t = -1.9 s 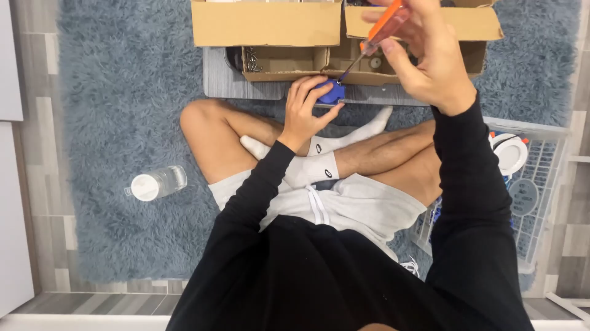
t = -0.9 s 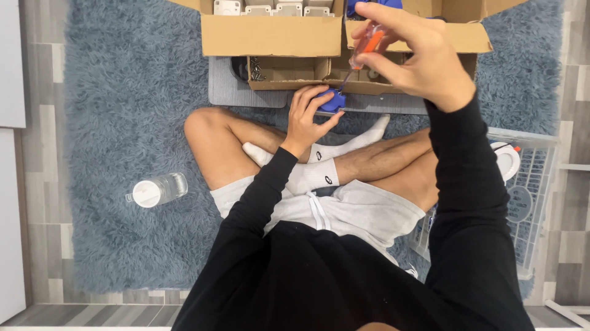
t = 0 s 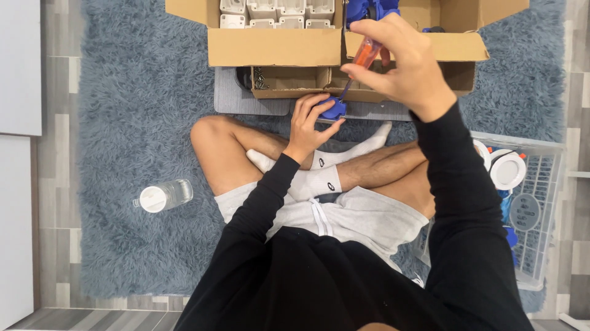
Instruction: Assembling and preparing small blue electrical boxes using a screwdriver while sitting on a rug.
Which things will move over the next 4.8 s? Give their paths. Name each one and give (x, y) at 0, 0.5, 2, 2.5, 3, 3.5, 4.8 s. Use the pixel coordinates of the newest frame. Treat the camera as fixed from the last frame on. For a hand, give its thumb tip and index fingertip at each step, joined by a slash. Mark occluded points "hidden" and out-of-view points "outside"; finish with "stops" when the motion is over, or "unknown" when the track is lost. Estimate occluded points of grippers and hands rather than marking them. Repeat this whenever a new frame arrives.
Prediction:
orange-handled screwdriver: (362, 61) (363, 65) (359, 74) (357, 75) (359, 69) stops
right hand: (345, 65)/(355, 26) (373, 78)/(353, 29) (327, 72)/(350, 38) (353, 87)/(344, 42) (335, 56)/(354, 36) (357, 89)/(349, 34) (347, 68)/(356, 34)

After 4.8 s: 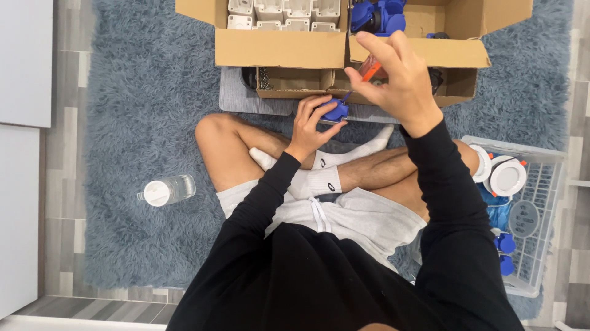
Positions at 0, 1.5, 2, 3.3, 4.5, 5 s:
orange-handled screwdriver: (366, 72) (326, 84) (340, 86) (390, 133) (418, 98) (396, 93)
left hand: (344, 121)/(336, 103) (340, 123)/(335, 110) (342, 132)/(327, 107) (302, 117)/(305, 109) (347, 128)/(343, 105) (347, 116)/(341, 103)
right hand: (352, 68)/(362, 34) (326, 91)/(340, 83) (338, 90)/(357, 84) (407, 137)/(434, 135) (421, 98)/(465, 75) (393, 96)/(424, 63)

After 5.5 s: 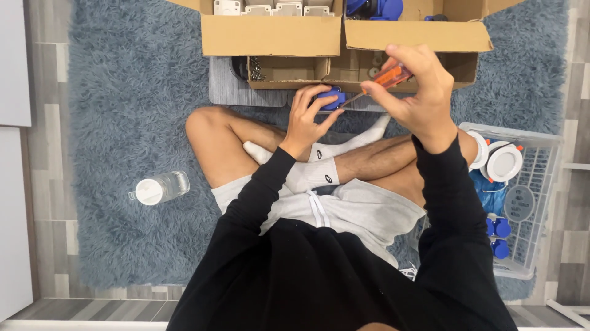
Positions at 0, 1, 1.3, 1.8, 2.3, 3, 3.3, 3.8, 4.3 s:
orange-handled screwdriver: (382, 81) (379, 82) (374, 83) (369, 81) (362, 92) (363, 93) (363, 89) (371, 84) (366, 88)
right hand: (366, 82)/(389, 47) (353, 73)/(381, 45) (386, 96)/(377, 29) (350, 76)/(364, 44) (373, 107)/(351, 51) (338, 83)/(355, 61) (371, 97)/(353, 49) (344, 73)/(365, 49) (370, 100)/(363, 45)

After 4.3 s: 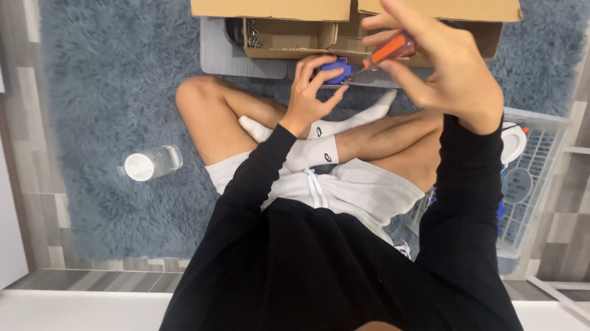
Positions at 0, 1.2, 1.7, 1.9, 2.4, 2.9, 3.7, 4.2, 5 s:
orange-handled screwdriver: (382, 54) (379, 62) (382, 62) (407, 59) (333, 31) (340, 30) (391, 88) (390, 107) (385, 111)
left hand: (344, 86)/(341, 71) (345, 87)/(342, 72) (344, 86)/(342, 71) (345, 87)/(342, 72) (343, 90)/(344, 74) (343, 97)/(345, 83) (294, 85)/(293, 60) (296, 97)/(300, 89) (285, 101)/(288, 98)
right hand: (385, 69)/outside (366, 73)/(380, 25) (367, 64)/(393, 29) (428, 51)/(475, 24) (334, 40)/(353, 23) (340, 38)/(359, 23) (431, 96)/(451, 87) (421, 109)/(440, 103) (418, 111)/(433, 104)

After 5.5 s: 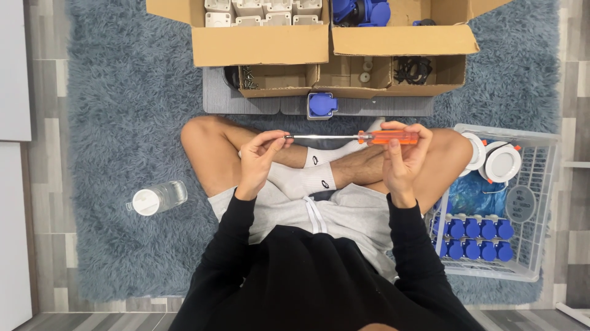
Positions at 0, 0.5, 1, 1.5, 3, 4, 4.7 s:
orange-handled screwdriver: (369, 137) (363, 138) (313, 143) (251, 111) (290, 101) (294, 101) (295, 98)
left hand: (283, 139)/(284, 133) (292, 163)/(293, 154) (312, 154)/(313, 128) (270, 115)/(219, 83) (311, 108)/(293, 83) (311, 115)/(302, 84) (305, 106)/(302, 80)
right hand: (394, 137)/(410, 130) (386, 134)/(403, 110) (297, 150)/(311, 118) (310, 120)/(329, 96) (308, 128)/(322, 107) stops

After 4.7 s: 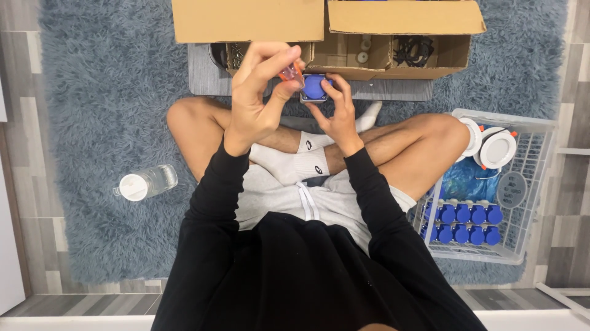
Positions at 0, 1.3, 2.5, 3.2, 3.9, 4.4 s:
orange-handled screwdriver: (292, 74) (297, 78) (301, 77) (301, 80) stops
left hand: (303, 83)/(300, 53) (314, 88)/(306, 58) (302, 79)/(311, 50) (320, 93)/(312, 58) (304, 83)/(313, 55) (304, 83)/(319, 55)

